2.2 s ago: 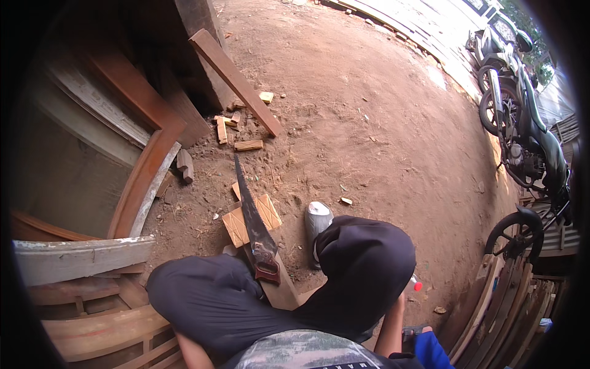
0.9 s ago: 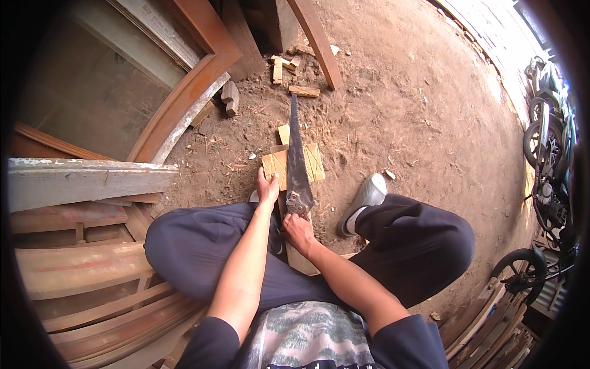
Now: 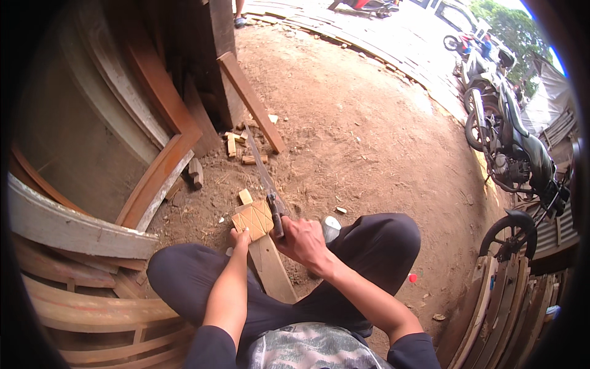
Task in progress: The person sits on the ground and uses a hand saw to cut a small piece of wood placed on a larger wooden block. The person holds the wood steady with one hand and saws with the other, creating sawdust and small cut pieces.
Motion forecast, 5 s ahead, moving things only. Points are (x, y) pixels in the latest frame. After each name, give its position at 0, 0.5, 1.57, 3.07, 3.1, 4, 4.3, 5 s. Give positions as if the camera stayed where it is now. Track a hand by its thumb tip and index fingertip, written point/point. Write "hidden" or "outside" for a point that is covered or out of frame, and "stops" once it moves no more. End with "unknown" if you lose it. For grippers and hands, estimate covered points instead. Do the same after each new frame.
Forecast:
hand saw: (268, 187) (370, 140) (391, 148) (307, 212) (306, 213) (311, 205) (316, 212) (320, 206)
pale wood piece with zigzag markings: (254, 220) (263, 219) (323, 199) (293, 198) (291, 198) (289, 188) stops
left hand: (248, 228)/(241, 231) (241, 221)/(239, 226) (241, 155)/(236, 153) (290, 228)/(283, 197) (289, 228)/(283, 197) (282, 211)/(283, 197) (278, 209)/(282, 195) (279, 207)/(283, 197)
right hand: (275, 232)/(288, 233) (379, 178)/(377, 194) (408, 177)/(398, 200) (330, 236)/(330, 246) (329, 236)/(330, 246) (330, 229)/(332, 237) (333, 236)/(342, 244) (339, 229)/(344, 238)

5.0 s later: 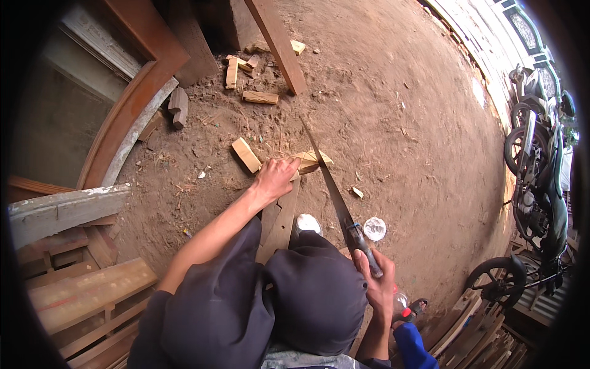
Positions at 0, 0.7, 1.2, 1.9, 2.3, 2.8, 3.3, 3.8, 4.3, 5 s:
hand saw: (340, 205) (342, 205) (347, 225) (337, 221) (334, 224) (335, 226) (330, 219) (330, 210) stops
pale wood piece with zigzag markings: (303, 163) (299, 163) (295, 169) (301, 182) (300, 185) (298, 185) (300, 185) stops
left hand: (284, 175)/(292, 163) (285, 176)/(296, 160) (293, 190)/(296, 161) (312, 206)/(300, 160) (308, 207)/(298, 161) (310, 209)/(298, 161) (309, 209)/(299, 162) (311, 209)/(304, 162) stops
right hand: (356, 252)/(358, 262) (364, 252)/(365, 263) (370, 279)/(377, 291) (356, 269)/(361, 283) (353, 272)/(358, 285) (357, 274)/(359, 286) (347, 266)/(352, 276) (342, 253)/(344, 263) (338, 255)/(340, 266) (342, 251)/(343, 264)

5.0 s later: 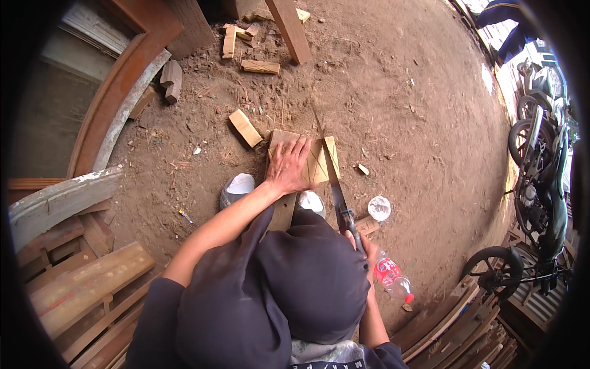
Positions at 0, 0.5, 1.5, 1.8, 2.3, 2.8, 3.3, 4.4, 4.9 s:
hand saw: (336, 189) (344, 202) (341, 189) (346, 211) (353, 210) (343, 197) (344, 197) (350, 212) (352, 213)
right hand: (348, 234)/(348, 247) (359, 250)/(361, 263) (349, 239)/(353, 250) (358, 259)/(360, 270) (367, 265)/(368, 278) (354, 243)/(354, 251) (357, 246)/(357, 257) (359, 262)/(359, 274) (358, 261)/(359, 277)

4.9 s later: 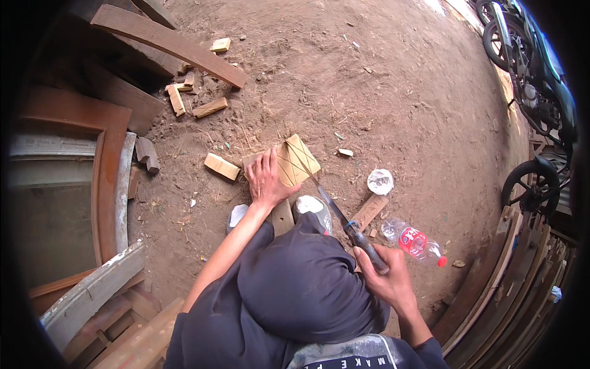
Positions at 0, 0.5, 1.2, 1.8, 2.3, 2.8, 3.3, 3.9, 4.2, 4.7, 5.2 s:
hand saw: (333, 205) (325, 196) (339, 205) (324, 186) (322, 182) (324, 188) (336, 199) (326, 193) (326, 188) (324, 195) (318, 191)
pale wood piece with zigzag markings: (287, 163) (290, 164) (290, 165) (290, 166) (295, 167) (293, 167) (290, 164) (282, 171) (282, 168) (286, 175) (290, 179)
left hand: (299, 184)/(274, 146) (303, 184)/(278, 147) (303, 185)/(277, 147) (305, 185)/(281, 146) (309, 185)/(282, 145) (307, 187)/(280, 147) (302, 184)/(277, 147) (283, 184)/(264, 148) (268, 179)/(260, 156) (265, 183)/(261, 166) (279, 191)/(263, 179)
right hand: (355, 250)/(366, 264) (354, 238)/(364, 252) (369, 251)/(375, 260) (356, 225)/(363, 242) (352, 222)/(359, 235) (352, 231)/(361, 244) (364, 239)/(373, 252) (356, 229)/(365, 231) (359, 227)/(364, 221) (371, 243)/(376, 240) (363, 242)/(368, 239)

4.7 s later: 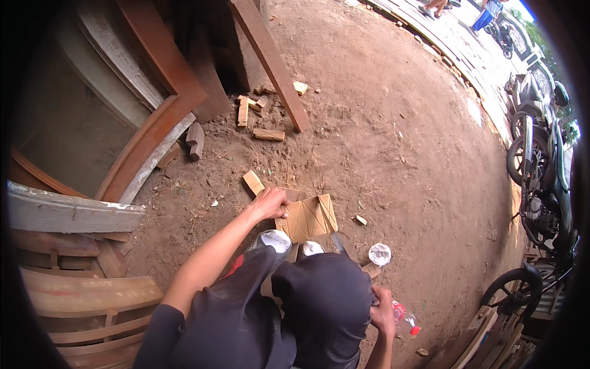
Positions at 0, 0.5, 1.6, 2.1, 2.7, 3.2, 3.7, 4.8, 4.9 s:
hand saw: (337, 242) (334, 236) (337, 232) (333, 229) (345, 254) (345, 248) (341, 240) (344, 259) (345, 258)
left hand: (286, 216)/(288, 201) (295, 228)/(286, 212) (306, 233)/(295, 201) (302, 240)/(305, 201) (295, 245)/(298, 217) (309, 246)/(306, 205) (308, 245)/(300, 204) stops
right hand: (362, 292)/(366, 292) (355, 290)/(359, 290) (356, 286)/(360, 279) (363, 292)/(366, 290) (352, 288)/(359, 298) (355, 286)/(363, 296) (354, 284)/(361, 293) (361, 304)/(364, 315) (360, 301)/(364, 312)

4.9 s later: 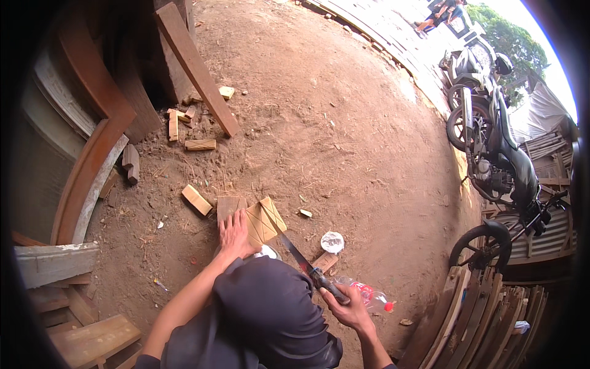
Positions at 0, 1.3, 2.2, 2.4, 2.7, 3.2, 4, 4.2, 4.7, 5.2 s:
hand saw: (297, 254) (306, 261) (300, 261) (295, 253) (300, 261) (299, 259) (297, 255) (282, 251) (289, 246) (288, 240)
right hand: (323, 293)/(331, 302) (323, 304)/(329, 313) (320, 303)/(328, 311) (316, 295)/(324, 303) (322, 300)/(329, 310) (325, 302)/(334, 317) (333, 301)/(342, 317) (325, 307)/(335, 320) (317, 285)/(323, 299) (307, 272)/(316, 287)

